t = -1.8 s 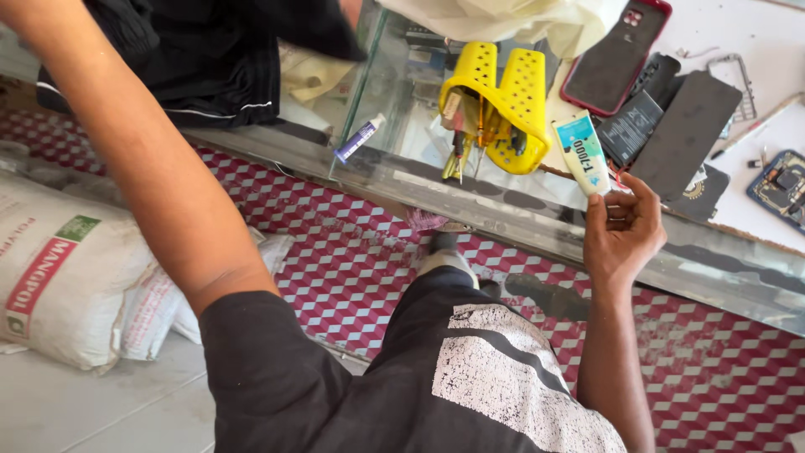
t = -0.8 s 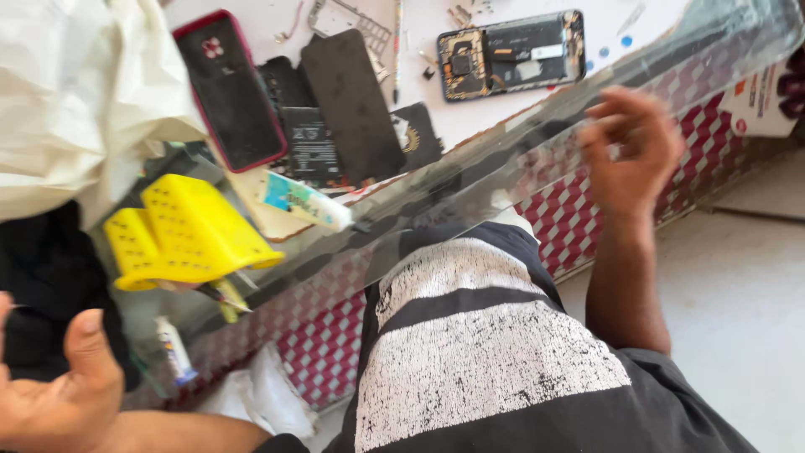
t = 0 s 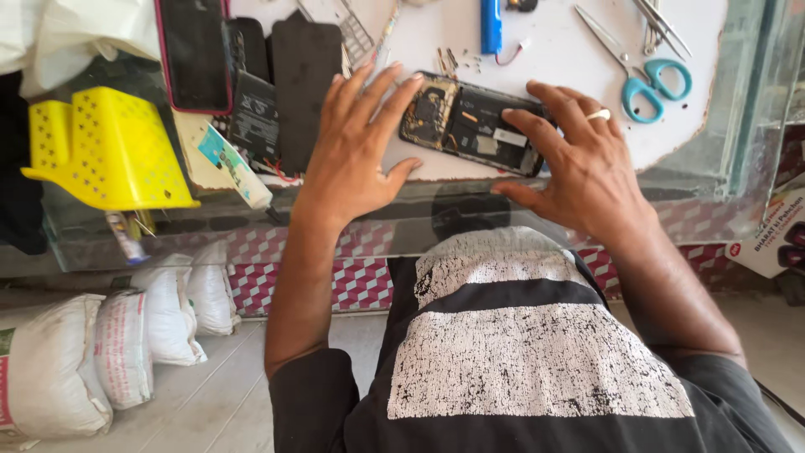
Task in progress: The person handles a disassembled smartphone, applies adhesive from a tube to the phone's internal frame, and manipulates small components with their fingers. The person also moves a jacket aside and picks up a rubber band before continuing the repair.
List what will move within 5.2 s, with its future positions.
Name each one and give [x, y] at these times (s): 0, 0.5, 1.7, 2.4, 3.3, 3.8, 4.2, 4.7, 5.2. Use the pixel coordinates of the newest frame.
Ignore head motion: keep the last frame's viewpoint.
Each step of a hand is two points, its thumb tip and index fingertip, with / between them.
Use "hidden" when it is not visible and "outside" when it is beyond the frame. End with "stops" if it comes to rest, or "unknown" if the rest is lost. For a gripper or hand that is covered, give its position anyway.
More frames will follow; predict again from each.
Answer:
disassembled blue smartphone: [475, 123] [454, 167] [510, 122] [562, 126] [616, 146] [606, 149] [619, 150] [613, 150] [627, 151]
left hand: [423, 164]/[418, 79] [446, 165]/[452, 94] [452, 181]/[447, 124] [474, 185]/[474, 144] [488, 181]/[513, 168] [496, 176]/[506, 172] [497, 172]/[513, 174] stops
right hand: [499, 190]/[514, 112] [515, 197]/[537, 127] [507, 182]/[537, 121] [518, 188]/[542, 110] [528, 195]/[535, 111] [530, 191]/[534, 112] [531, 190]/[534, 112] [528, 189]/[533, 111] [530, 191]/[537, 98]

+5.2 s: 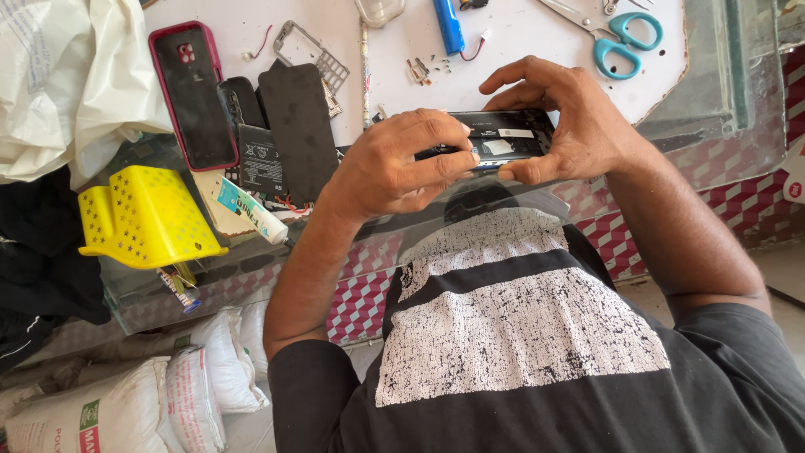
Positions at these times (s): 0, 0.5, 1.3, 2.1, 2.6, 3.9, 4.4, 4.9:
disassembled blue smartphone: [484, 138] [485, 137] [485, 139] [481, 137] [462, 139] [460, 144] [449, 138] [461, 141]
left hand: [458, 171]/[474, 163] [460, 171]/[469, 162] [467, 172]/[459, 165] [468, 174]/[448, 159] [454, 176]/[434, 139] [454, 154]/[433, 134] stops
right hand: [504, 178]/[492, 87] [505, 182]/[493, 86] [510, 179]/[495, 88] [511, 181]/[498, 87] [498, 172]/[468, 96] [481, 147]/[439, 83] [469, 155]/[437, 83] [480, 150]/[435, 79]

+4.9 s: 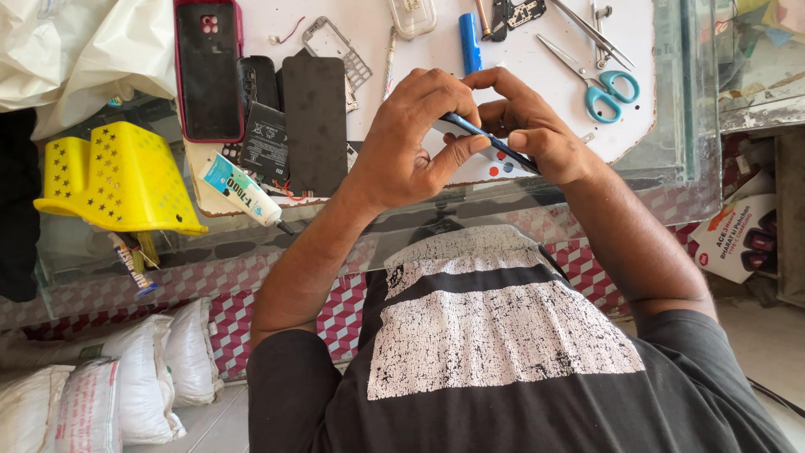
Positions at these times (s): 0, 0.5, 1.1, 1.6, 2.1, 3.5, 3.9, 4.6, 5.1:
disassembled blue smartphone: [488, 138] [478, 129] [485, 138] [478, 135] [480, 123] [492, 121] [499, 104] [495, 107] [492, 106]
left hand: [488, 143]/[471, 123] [491, 144]/[475, 124] [481, 141]/[464, 122] [476, 145]/[462, 128] [450, 176]/[451, 130] [466, 182]/[456, 95] [463, 149]/[423, 86] [450, 137]/[425, 91] [439, 128]/[422, 89]
right hand: [509, 147]/[463, 86] [496, 152]/[464, 86] [510, 156]/[458, 79] [495, 173]/[461, 80] [493, 162]/[517, 64] [494, 159]/[533, 72] [497, 157]/[547, 69] [492, 161]/[541, 76] [490, 158]/[539, 78]

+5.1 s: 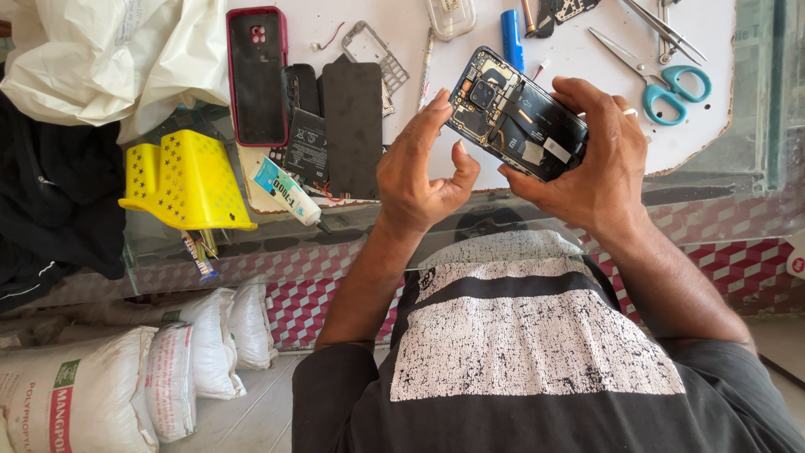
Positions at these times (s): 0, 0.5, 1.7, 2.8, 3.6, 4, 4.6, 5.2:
disassembled blue smartphone: [516, 116] [506, 134] [475, 136] [483, 142] [540, 132] [533, 136] [549, 131] [519, 121]
left hand: [460, 138]/[442, 101] [504, 166]/[432, 75] [505, 154]/[435, 69] [503, 168]/[445, 69] [512, 164]/[462, 68] [512, 176]/[466, 76] [456, 130]/[439, 90] [396, 124]/[414, 150]
right hand: [514, 166]/[567, 86] [519, 186]/[527, 100] [493, 187]/[515, 126] [513, 200]/[535, 107] [627, 135]/[520, 157] [615, 135]/[515, 161] [635, 140]/[522, 156] [515, 181]/[576, 114]

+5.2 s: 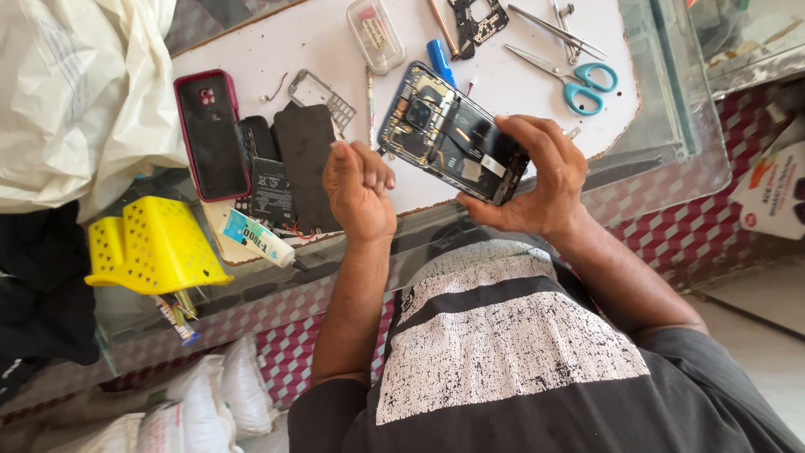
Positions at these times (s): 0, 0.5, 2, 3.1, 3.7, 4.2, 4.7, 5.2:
disassembled blue smartphone: [453, 135] [387, 169] [334, 162] [338, 170] [343, 179] [345, 175] [342, 161] [343, 159]
left hand: [344, 157]/[367, 177] [350, 229]/[412, 124] [271, 195]/[359, 123] [283, 213]/[380, 133] [287, 223]/[385, 138] [280, 206]/[385, 139] [276, 179]/[368, 121] [276, 174]/[361, 117]
right hand: [462, 189]/[501, 119] [414, 240]/[421, 176] [443, 215]/[445, 179] [451, 214]/[449, 183] stops

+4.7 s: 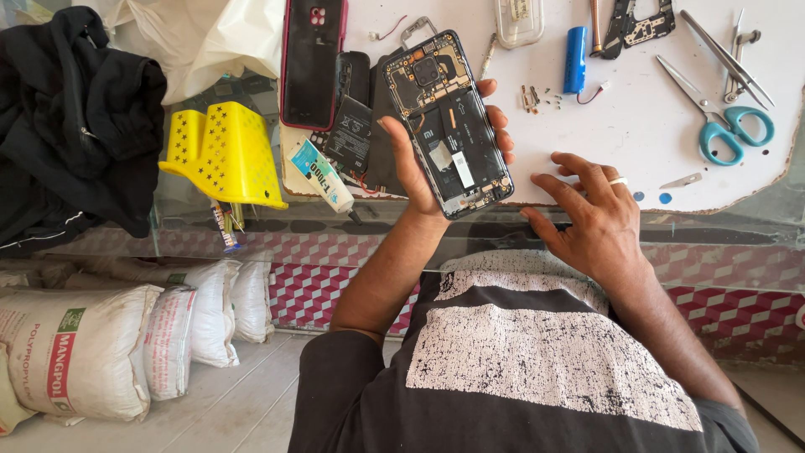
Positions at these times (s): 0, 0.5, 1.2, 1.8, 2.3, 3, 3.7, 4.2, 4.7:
disassembled blue smartphone: [447, 123] [447, 122] [446, 117] [507, 144] [607, 151] [560, 173] [554, 169] stops
red rubber band: [358, 185] [358, 185] [358, 185] [358, 185] [358, 185] [358, 185] [366, 186] [519, 207] [559, 217]
left hand: [377, 121]/[488, 90] [376, 115]/[482, 83] [378, 124]/[481, 82] [483, 202]/[535, 102] [473, 209]/[447, 146] [351, 202]/[317, 177] [367, 203]/[364, 199] [503, 205]/[505, 193] [540, 227]/[541, 206]
right hand: [528, 211]/[539, 179] [528, 212]/[540, 180] [521, 226]/[545, 173] [501, 223]/[552, 128] [608, 205]/[654, 144] [590, 212]/[620, 152] [578, 221]/[609, 148] [550, 240]/[583, 181] [560, 225]/[563, 219]

